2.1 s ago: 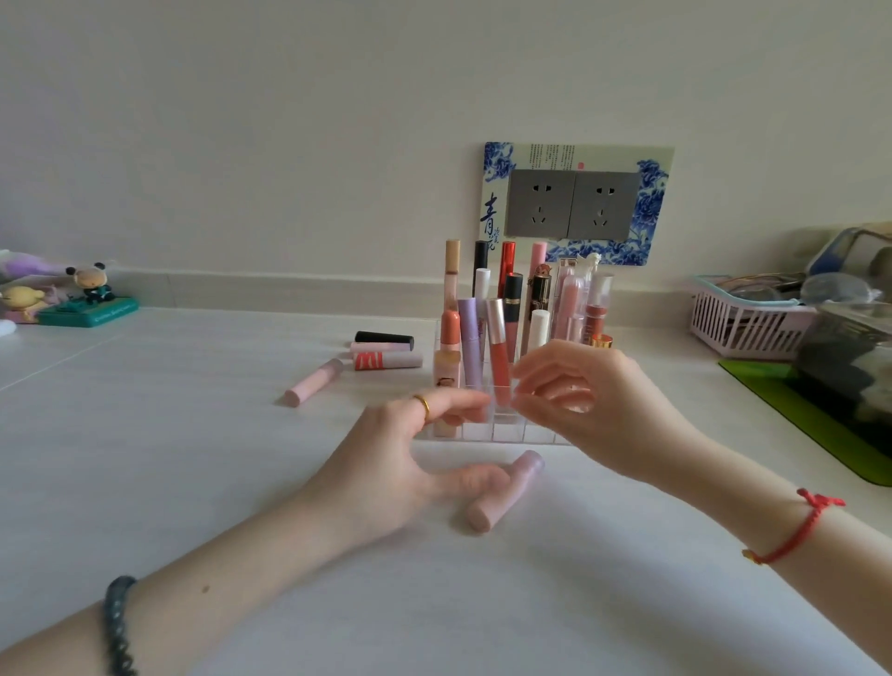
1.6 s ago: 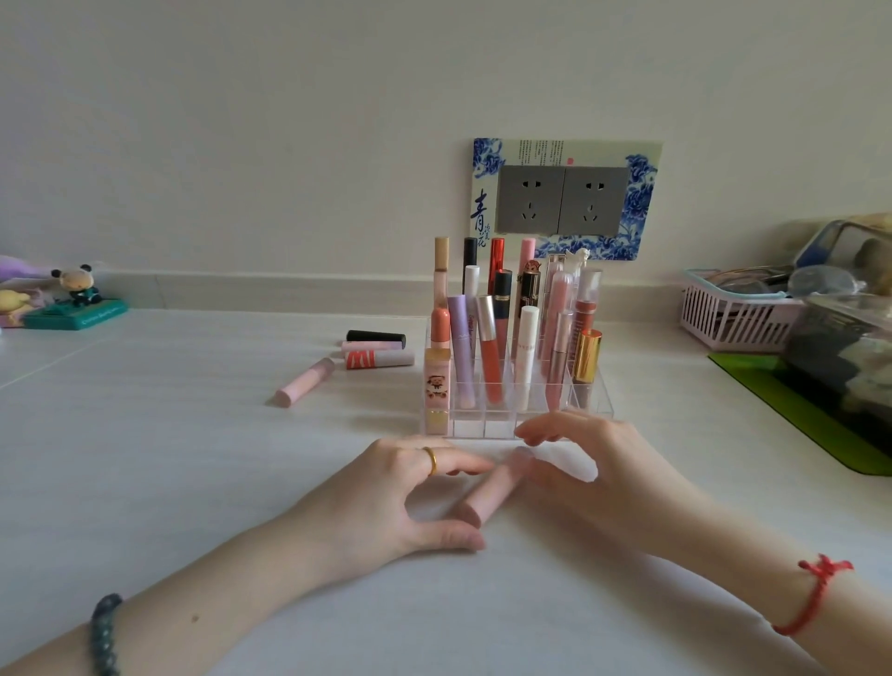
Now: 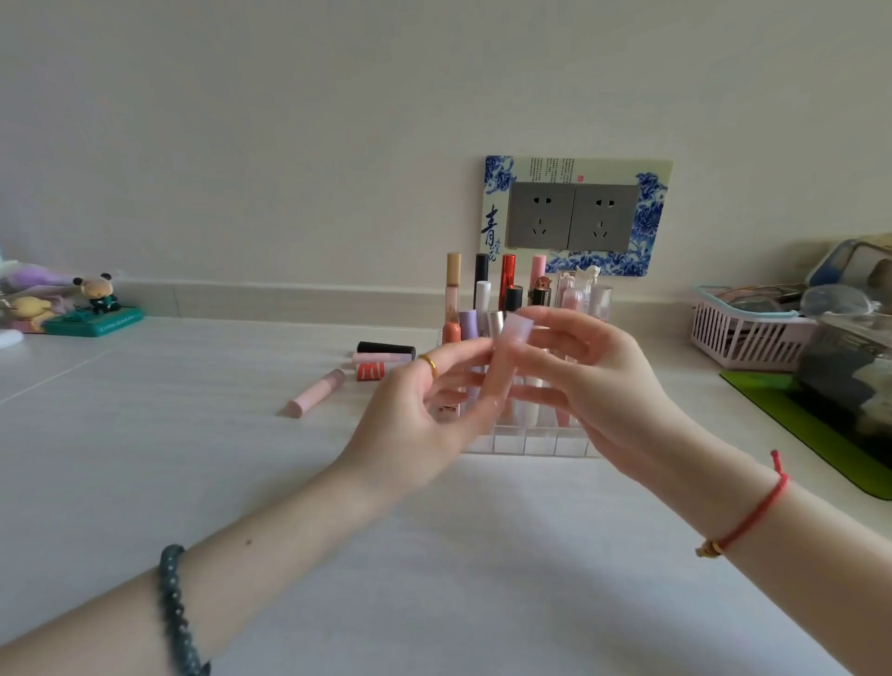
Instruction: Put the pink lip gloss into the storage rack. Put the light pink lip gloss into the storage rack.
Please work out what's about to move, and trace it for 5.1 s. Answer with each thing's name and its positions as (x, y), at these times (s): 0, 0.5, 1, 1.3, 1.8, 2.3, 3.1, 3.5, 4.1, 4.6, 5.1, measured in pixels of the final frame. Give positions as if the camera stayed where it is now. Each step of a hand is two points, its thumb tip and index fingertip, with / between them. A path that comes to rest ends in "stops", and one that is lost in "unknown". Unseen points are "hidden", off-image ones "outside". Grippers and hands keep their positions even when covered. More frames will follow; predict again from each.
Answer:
pink lip gloss with frosted lilac cap: (502, 362) (486, 368) (480, 393) (479, 401) (479, 408) stops
light pink lip gloss with frosted cap: (316, 392) (316, 392) (316, 392) (316, 392) (316, 392) (316, 392) (321, 358) (450, 373) (528, 366) (513, 403) (509, 410)
left hand: (507, 397)/(517, 339) (457, 367)/(496, 320) (454, 374)/(485, 338) (457, 375)/(488, 340) (443, 349)/(473, 320) (337, 378)/(309, 347) (336, 348)/(332, 370) (447, 397)/(466, 386) (445, 426)/(422, 377) (440, 429)/(435, 403) (437, 429)/(434, 405)
right hand: (506, 348)/(509, 313) (477, 347)/(480, 316) (474, 374)/(477, 347) (474, 374)/(473, 355) (478, 384)/(474, 365) (494, 373)/(491, 339) (488, 412)/(470, 388) (454, 397)/(456, 352) (519, 362)/(527, 320) (504, 394)/(514, 360) (504, 394)/(508, 368)

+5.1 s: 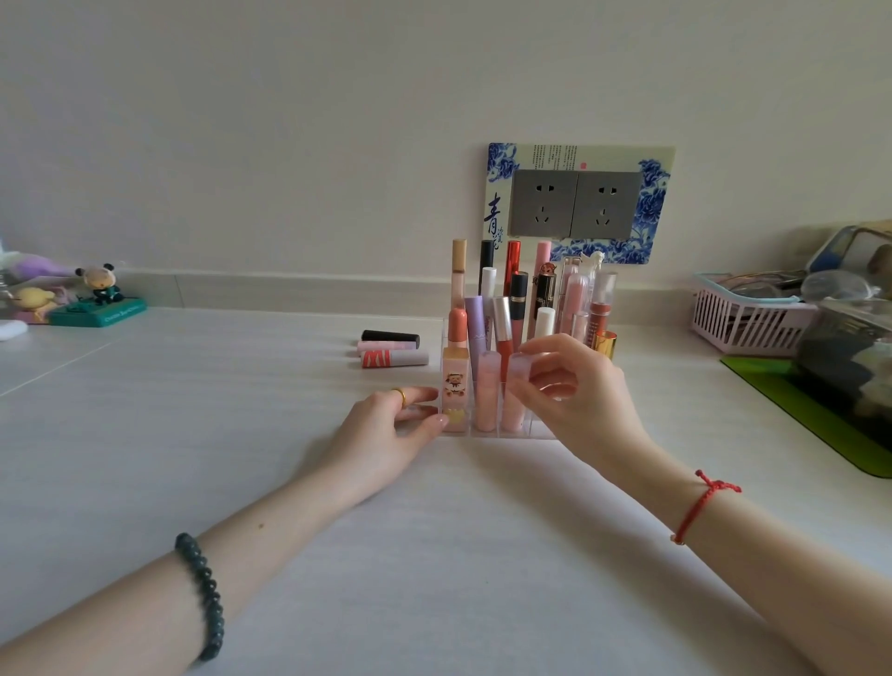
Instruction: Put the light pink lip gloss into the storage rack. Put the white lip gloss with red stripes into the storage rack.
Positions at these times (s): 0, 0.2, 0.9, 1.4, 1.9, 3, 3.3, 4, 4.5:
white lip gloss with red stripes: (394, 358) (394, 358) (396, 355) (389, 343) (449, 306) (588, 321) (574, 327) (553, 380) (549, 390)
left hand: (444, 413)/(441, 390) (445, 414)/(441, 389) (384, 360)/(384, 341) (379, 335)/(381, 329) (470, 278)/(461, 257) (553, 340)/(556, 320) (559, 331)/(566, 311) (560, 344)/(560, 321) (559, 354)/(559, 335)
right hand: (510, 378)/(514, 352) (514, 376)/(517, 350) (530, 387)/(525, 363) (543, 376)/(536, 354) (522, 341)/(522, 303) (581, 321)/(585, 286) (568, 327)/(581, 281) (548, 369)/(556, 333) (546, 377)/(555, 344)

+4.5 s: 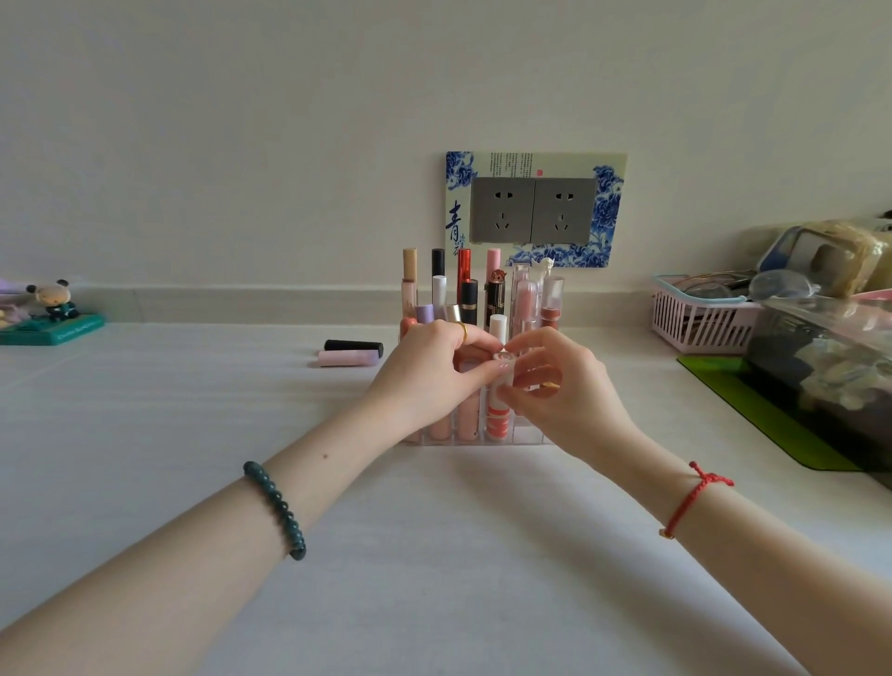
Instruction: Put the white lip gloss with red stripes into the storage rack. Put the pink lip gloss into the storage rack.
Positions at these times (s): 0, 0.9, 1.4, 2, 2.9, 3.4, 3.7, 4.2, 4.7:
pink lip gloss with frosted lilac cap: (348, 358) (348, 358) (343, 356) (382, 274) (543, 337) (536, 377) (536, 388) (532, 399) (530, 400)
left hand: (507, 361)/(508, 341) (337, 349)/(331, 331) (347, 361)/(345, 352) (399, 281)/(401, 280) (555, 331)/(548, 312) (529, 365)/(531, 326) (530, 378)/(537, 332) (523, 389)/(535, 345) (522, 390)/(534, 345)
right hand: (495, 384)/(502, 350) (462, 470)/(439, 449) (486, 443)/(463, 422) (510, 389)/(499, 354) (535, 322)/(538, 286) (528, 353)/(528, 330) (530, 370)/(531, 348) (526, 377)/(526, 365) (523, 377)/(525, 365)

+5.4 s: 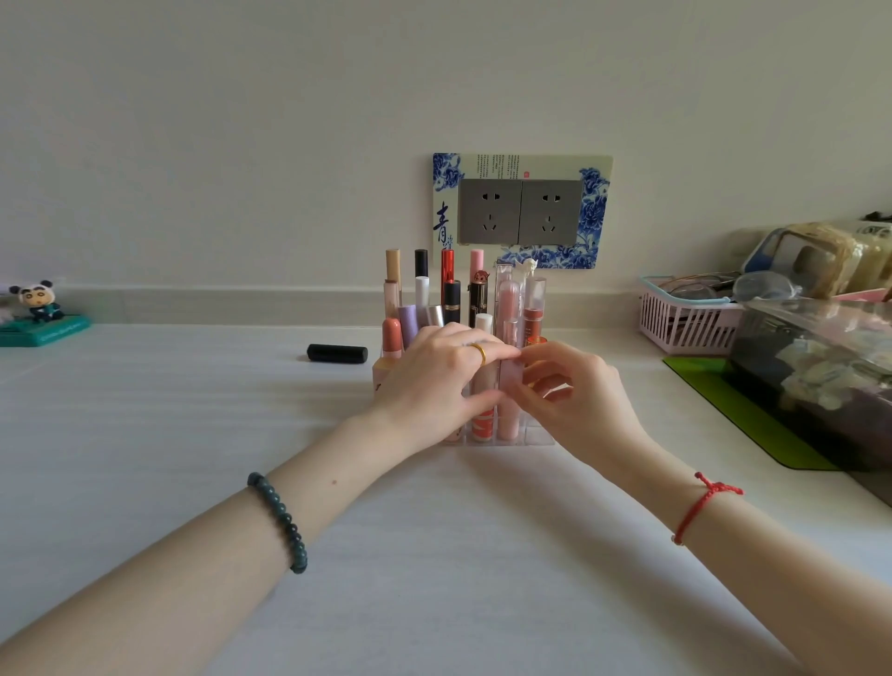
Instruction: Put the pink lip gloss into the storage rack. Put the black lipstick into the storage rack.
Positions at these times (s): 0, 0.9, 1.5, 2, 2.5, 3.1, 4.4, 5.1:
black lipstick: (337, 354) (338, 354) (331, 296) (494, 294) (556, 337) (542, 390) (539, 399) (539, 399)
left hand: (503, 389)/(517, 344) (327, 350)/(329, 325) (326, 303)/(328, 290) (492, 306)/(501, 285) (519, 321)/(525, 298) (362, 324)/(363, 305) (362, 345)/(392, 343) (432, 434)/(399, 341)
right hand: (506, 374)/(507, 364) (526, 387)/(524, 363) (527, 378)/(524, 353) (521, 327)/(524, 284) (556, 326)/(565, 299) (540, 378)/(543, 359) (484, 306)/(472, 280) (434, 305)/(429, 303)

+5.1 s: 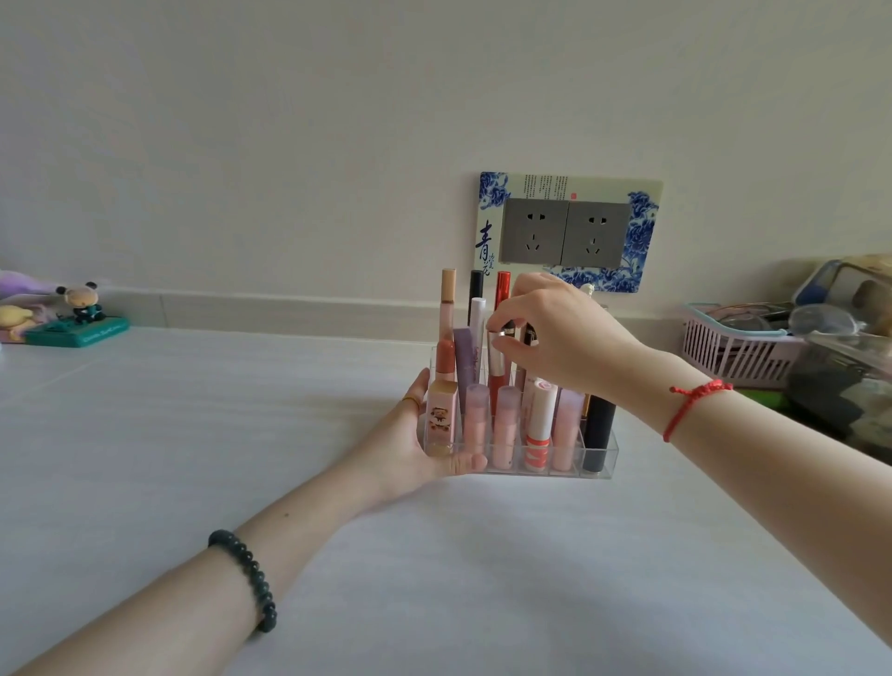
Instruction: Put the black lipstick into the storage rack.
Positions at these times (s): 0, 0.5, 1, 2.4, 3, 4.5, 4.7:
right hand: (493, 329)/(485, 326) (497, 343)/(495, 335) (493, 336)/(492, 329) (490, 313)/(485, 313) (462, 328)/(460, 324) (466, 316)/(455, 315) (439, 363)/(430, 352)

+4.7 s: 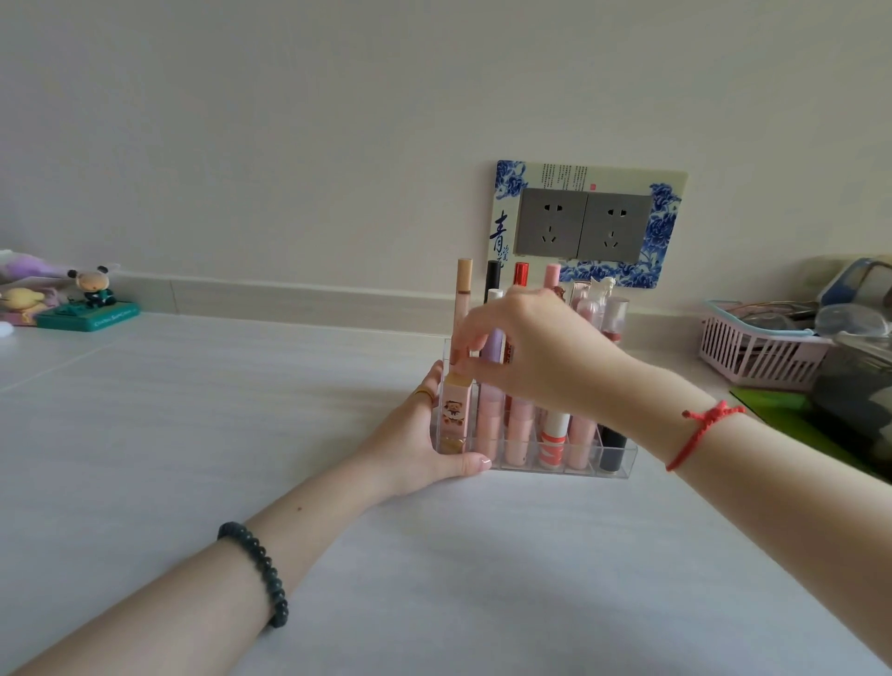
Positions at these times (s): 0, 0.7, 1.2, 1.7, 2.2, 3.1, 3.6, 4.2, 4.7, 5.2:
black lipstick: (612, 447) (612, 447) (612, 447) (612, 447) (612, 447) (612, 447) (612, 447) (612, 447) (612, 447) (635, 427)
left hand: (491, 463)/(451, 357) (492, 462)/(479, 376) (489, 465)/(450, 361) stops
right hand: (455, 355)/(445, 344) (441, 377)/(437, 362) (467, 354)/(457, 343) (556, 331)/(543, 322) (583, 367)/(568, 352) (541, 347)/(527, 333) (535, 345)/(526, 333) (587, 319)/(577, 315) (612, 356)/(603, 350) (611, 394)/(599, 387)

